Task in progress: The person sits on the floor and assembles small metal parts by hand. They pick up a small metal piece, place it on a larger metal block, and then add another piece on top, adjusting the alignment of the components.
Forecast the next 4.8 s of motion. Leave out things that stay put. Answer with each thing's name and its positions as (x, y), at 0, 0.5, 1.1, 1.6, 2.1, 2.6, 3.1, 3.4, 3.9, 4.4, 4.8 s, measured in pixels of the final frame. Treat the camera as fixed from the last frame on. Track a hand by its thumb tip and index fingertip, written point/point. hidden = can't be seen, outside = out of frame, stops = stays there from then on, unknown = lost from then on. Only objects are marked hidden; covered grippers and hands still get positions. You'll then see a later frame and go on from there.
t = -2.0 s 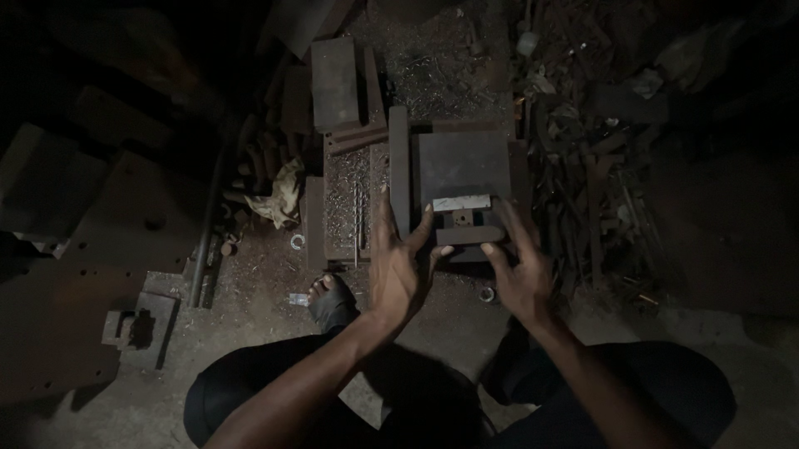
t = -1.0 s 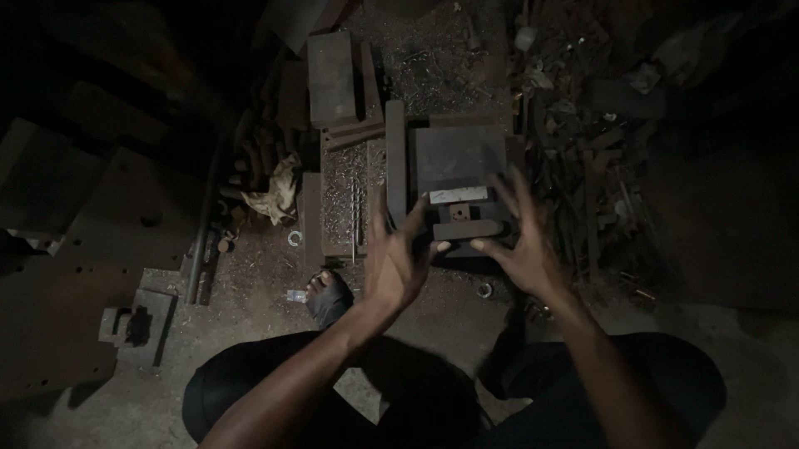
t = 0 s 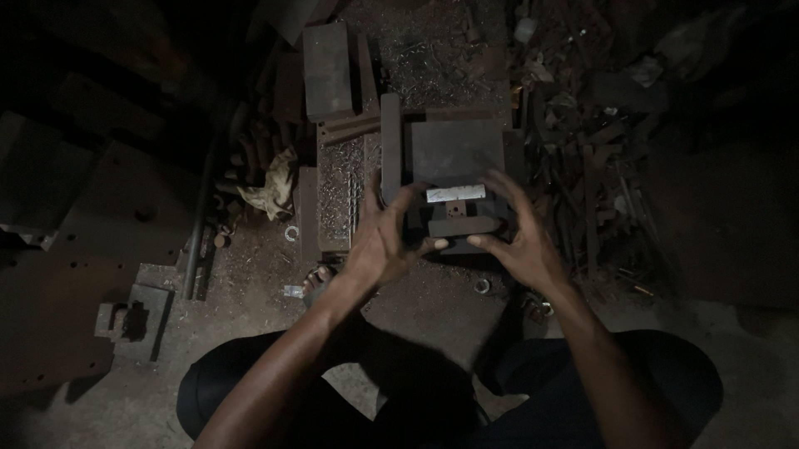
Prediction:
dark metal bar with a rounded end: (464, 226) (465, 225) (466, 226) (463, 226) (462, 227) (462, 228) (462, 241) (462, 240) (462, 236) (467, 242) (469, 195)
left hand: (443, 249)/(423, 178) (442, 249)/(420, 183) (445, 247)/(425, 176) (442, 246)/(423, 178) (442, 250)/(425, 175) (450, 253)/(441, 184) (440, 266)/(444, 203) (436, 264)/(440, 202) (408, 240)/(410, 196) (436, 251)/(434, 229) (436, 209)/(424, 197)
right hand: (467, 243)/(496, 172) (465, 241)/(494, 171) (508, 235)/(513, 225) (519, 227)/(528, 219) (491, 242)/(513, 190) (462, 248)/(481, 164) (465, 256)/(479, 184) (465, 257)/(477, 180) (491, 264)/(507, 196) (491, 259)/(496, 231) (493, 213)/(507, 195)

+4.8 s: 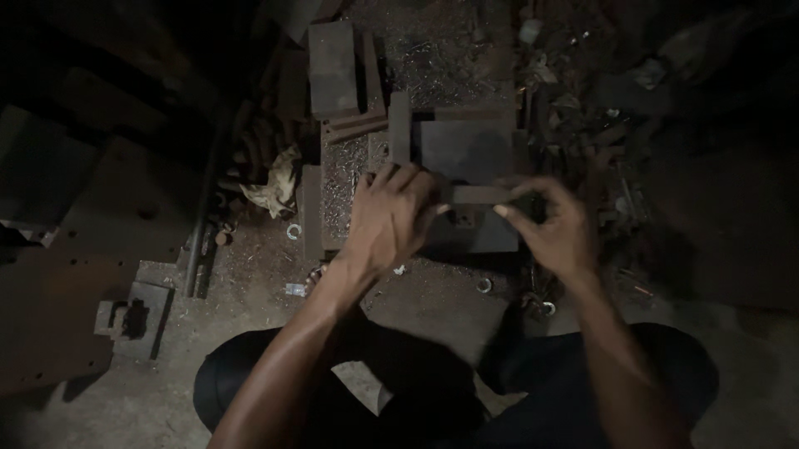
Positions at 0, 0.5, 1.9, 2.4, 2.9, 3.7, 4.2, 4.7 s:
left hand: (445, 209)/(433, 196) (444, 215)/(437, 185) (429, 193)/(418, 171) (439, 208)/(423, 183) (440, 205)/(427, 182) (442, 204)/(433, 182) (442, 199)/(433, 182) (445, 217)/(447, 183)
right hand: (501, 214)/(515, 196) (488, 218)/(492, 187) (530, 221)/(533, 187) (516, 221)/(522, 186) (511, 215)/(512, 192) (504, 217)/(508, 190) (505, 213)/(509, 187) (495, 223)/(504, 185)

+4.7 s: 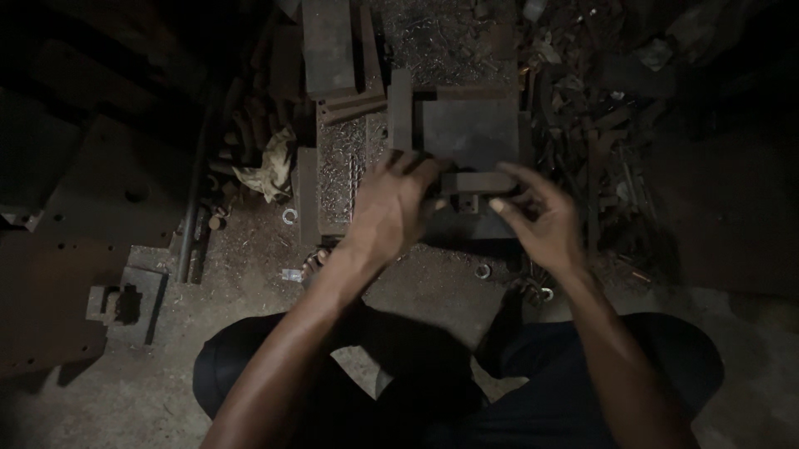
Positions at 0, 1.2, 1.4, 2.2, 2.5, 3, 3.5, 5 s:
dark metal bar with a rounded end: (478, 182) (480, 186) (481, 187) (473, 227) (467, 218) (459, 196) (459, 196) (447, 178)
shiny rectangular metal bar: hidden hidden hidden (472, 188) (469, 182) (458, 162) (458, 162) (448, 144)
small square metal block with a hole: (468, 203) (468, 203) (468, 203) (468, 203) (464, 199) (457, 180) hidden (447, 162)
left hand: (444, 200)/(445, 165) (446, 194)/(442, 174) (453, 201)/(450, 178) (443, 235)/(446, 178) (451, 234)/(451, 169) (450, 228)/(440, 135) (436, 207)/(396, 119) (401, 194)/(426, 179)
right hand: (494, 206)/(503, 167) (492, 204)/(498, 170) (492, 204)/(498, 175) (481, 247)/(504, 171) (469, 239)/(491, 163) (458, 232)/(483, 140) (488, 173)/(498, 122) (447, 200)/(458, 130)

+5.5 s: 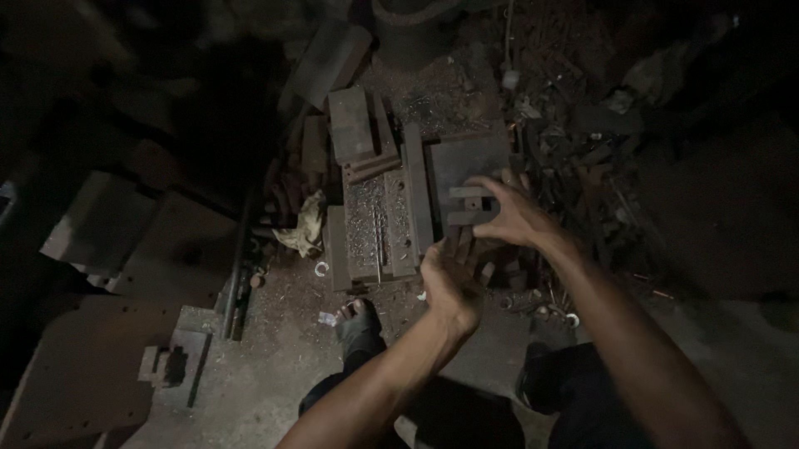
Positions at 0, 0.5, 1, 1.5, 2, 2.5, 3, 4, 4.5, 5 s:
left hand: (444, 237)/(465, 224) (438, 243)/(461, 226) (432, 238)/(457, 221) (435, 240)/(461, 224) (429, 243)/(460, 226) stops

